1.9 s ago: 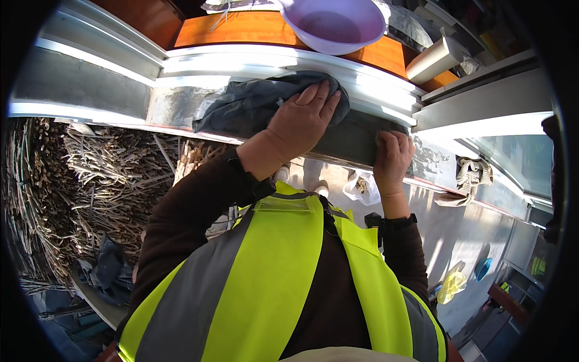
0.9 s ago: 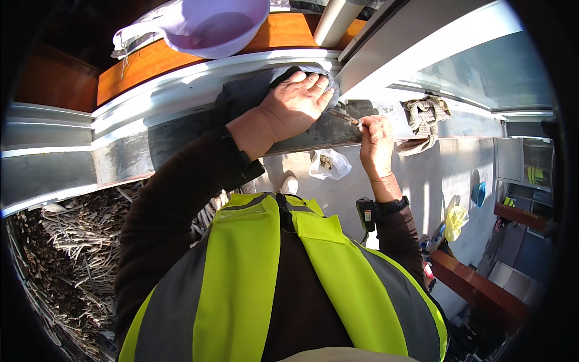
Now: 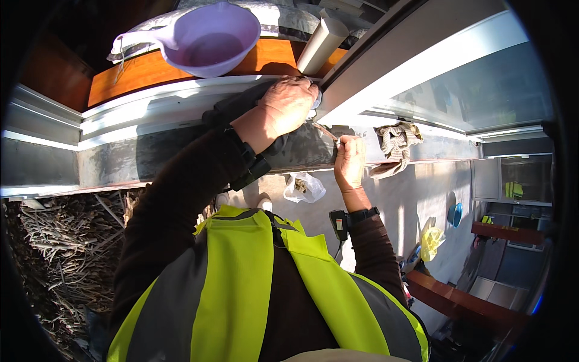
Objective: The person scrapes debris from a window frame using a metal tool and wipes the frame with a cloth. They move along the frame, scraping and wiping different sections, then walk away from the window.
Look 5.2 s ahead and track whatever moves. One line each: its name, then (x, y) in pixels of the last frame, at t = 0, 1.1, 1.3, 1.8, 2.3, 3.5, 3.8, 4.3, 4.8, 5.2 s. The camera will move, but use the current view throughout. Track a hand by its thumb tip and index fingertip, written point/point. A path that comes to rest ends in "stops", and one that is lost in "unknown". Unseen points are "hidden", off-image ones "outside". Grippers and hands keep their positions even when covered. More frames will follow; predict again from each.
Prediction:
grey cloth: (258, 104) (114, 133) (110, 137) (109, 127) (106, 127) (122, 125) (108, 131) (119, 123) (112, 126) (130, 134)
thin metal scraping tool: (326, 132) (338, 132) (341, 133) (340, 133) (339, 132) (342, 134) (341, 132) (334, 130) (321, 141) (230, 133)
left hand: (300, 101)/(312, 88) (136, 131)/(133, 106) (101, 126)/(94, 111) (98, 112)/(90, 101) (136, 113)/(132, 94) (114, 113)/(110, 103) (144, 120)/(137, 98) (127, 116)/(123, 98) (101, 108)/(100, 101) (119, 129)/(116, 122)
right hand: (339, 145)/(341, 139) (349, 144)/(349, 138) (350, 144)/(349, 137) (349, 144)/(349, 137) (350, 145)/(350, 138) (351, 146)/(351, 138) (351, 144)/(351, 138) (345, 143)/(345, 137) (335, 149)/(334, 144) (239, 141)/(235, 134)

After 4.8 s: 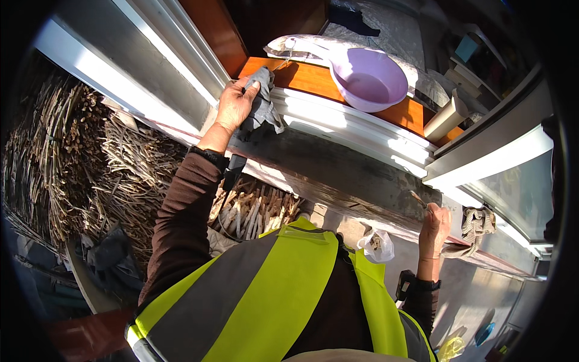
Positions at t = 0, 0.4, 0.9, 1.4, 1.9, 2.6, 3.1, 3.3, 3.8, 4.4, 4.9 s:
grey cloth: (260, 104) (273, 119) (245, 119) (214, 94) (211, 85) outside (177, 30) (180, 33) outside (222, 94) (219, 89)
thin metal scraping tool: (420, 200) (359, 160) (289, 123) (233, 91) hidden hidden hidden hidden hidden hidden hidden
left hand: (258, 85)/(257, 78) (267, 110)/(264, 103) (223, 103)/(232, 95) (198, 76)/(203, 69) (188, 114)/(188, 92) (157, 180)/(157, 174) (159, 200)/(157, 194) (160, 203)/(159, 198) (164, 215)/(163, 208) (174, 186)/(175, 181) (178, 204)/(179, 199)
right hand: (427, 212)/(429, 206) (364, 169)/(362, 163) (295, 143)/(293, 132) (240, 94)/(239, 92) (216, 73)/(217, 72) unknown

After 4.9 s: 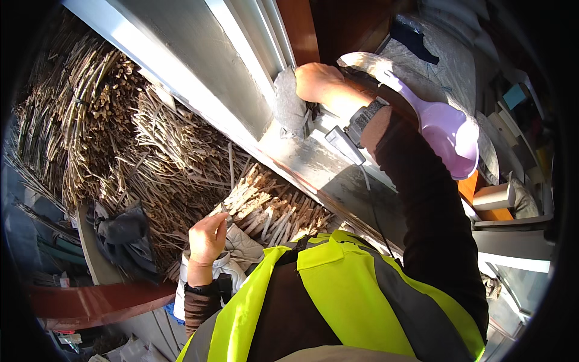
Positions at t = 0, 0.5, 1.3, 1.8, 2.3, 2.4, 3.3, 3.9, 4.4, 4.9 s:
grey cloth: (289, 101) (288, 90) (320, 120) (311, 109) (297, 70) (287, 30) outside outside (296, 84) (306, 111)
left hand: (223, 219)/(226, 214) (234, 216)/(236, 210) (239, 220)/(242, 216) (253, 218)/(257, 213) (254, 221)/(256, 216) (254, 219)/(257, 215) (237, 213)/(237, 206) (235, 211)/(236, 207) (252, 213)/(255, 208) (253, 217)/(256, 211)
right hand: (306, 80)/(303, 78) (305, 71)/(302, 69) (333, 102)/(333, 99) (320, 89)/(319, 86) (312, 17)/(309, 18) outside unknown

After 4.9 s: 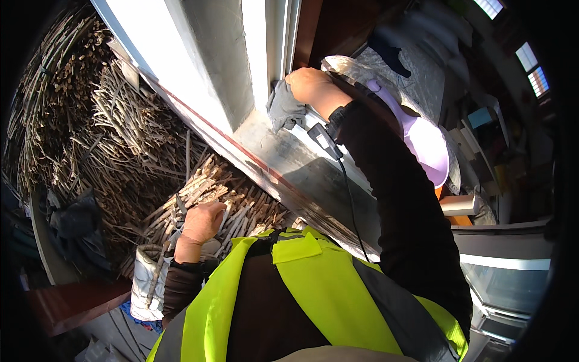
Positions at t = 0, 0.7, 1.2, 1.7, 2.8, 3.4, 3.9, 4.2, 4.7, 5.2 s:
grey cloth: (285, 106) (309, 118) (327, 123) (338, 121) hidden hidden hidden hidden hidden hidden
thin metal scraping tool: hidden hidden (365, 147) (388, 219) (405, 306) (396, 308) (389, 309) (389, 313) (391, 312) (386, 316)
left hand: (221, 213)/(224, 207) (211, 220)/(214, 215) (291, 150)/(296, 119) (325, 124)/(335, 105) unknown
right hand: (295, 84)/(292, 85) (338, 117)/(336, 117) (377, 160)/(373, 154) (390, 237)/(395, 228) (400, 318)/(402, 312) (393, 314)/(398, 308) (383, 319)/(386, 313) (383, 321)/(387, 317) (384, 321)/(387, 319) (379, 326)/(384, 322)

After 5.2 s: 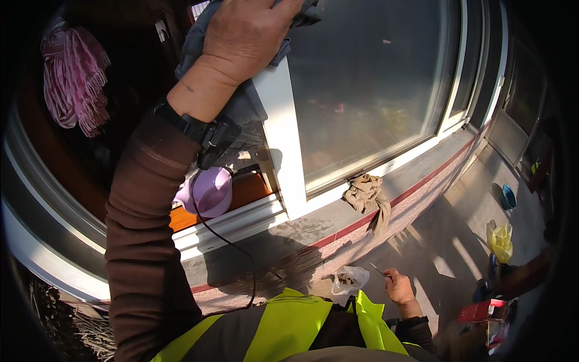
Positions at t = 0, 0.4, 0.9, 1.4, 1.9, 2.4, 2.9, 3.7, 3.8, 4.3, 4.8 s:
grey cloth: (231, 32) (271, 185) (266, 157) (286, 188) (288, 146) (292, 183) (272, 36) outside outside outside outside
thin metal scraping tool: (379, 271) (376, 271) (364, 275) (362, 282) (368, 269) (370, 266) (340, 248) (356, 260) (361, 264) (340, 237) (374, 251)
left hand: (286, 19)/(294, 4) (308, 197)/(318, 187) (298, 154)/(312, 142) (300, 188)/(311, 183) (288, 129)/(300, 120) (302, 172)/(312, 162) (243, 11)/(214, 2) unknown
right hand: (386, 280)/(386, 274) (385, 280)/(383, 273) (374, 284)/(371, 278) (372, 291)/(369, 285) (377, 276)/(375, 270) (378, 275)/(375, 269) (353, 258)/(350, 250) (363, 275)/(365, 267) (365, 277)/(369, 268) (339, 245)/(340, 236) (381, 265)/(381, 257)

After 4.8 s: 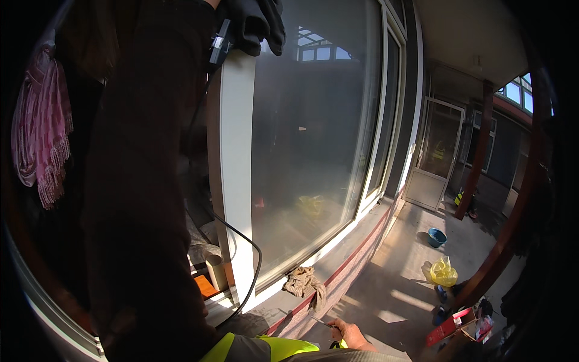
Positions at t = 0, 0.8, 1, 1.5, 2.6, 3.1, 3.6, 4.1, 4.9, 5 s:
grey cloth: (255, 23) (220, 139) (225, 83) (237, 136) (214, 263) (212, 245) (214, 269) (235, 324) (200, 338) (207, 331)
thin metal scraping tool: (322, 322) (234, 254) (236, 257) (234, 251) (247, 297) (294, 310) (307, 312) (317, 326) (286, 341) (286, 343)
left hand: outside (218, 114)/(214, 93) (222, 44)/(222, 31) (213, 52)/(218, 50) (219, 223)/(209, 214) (217, 232)/(202, 223) (218, 252)/(202, 239) (236, 323)/(220, 312) (198, 329)/(193, 318) (203, 324)/(197, 312)
right hand: (332, 330)/(329, 325) (248, 257)/(244, 250) (255, 259)/(246, 251) (252, 255)/(247, 250) (258, 306)/(263, 302) (301, 318)/(305, 314) (313, 320)/(316, 318) (322, 332)/(325, 331) (292, 347)/(293, 345) (291, 348)/(294, 346)

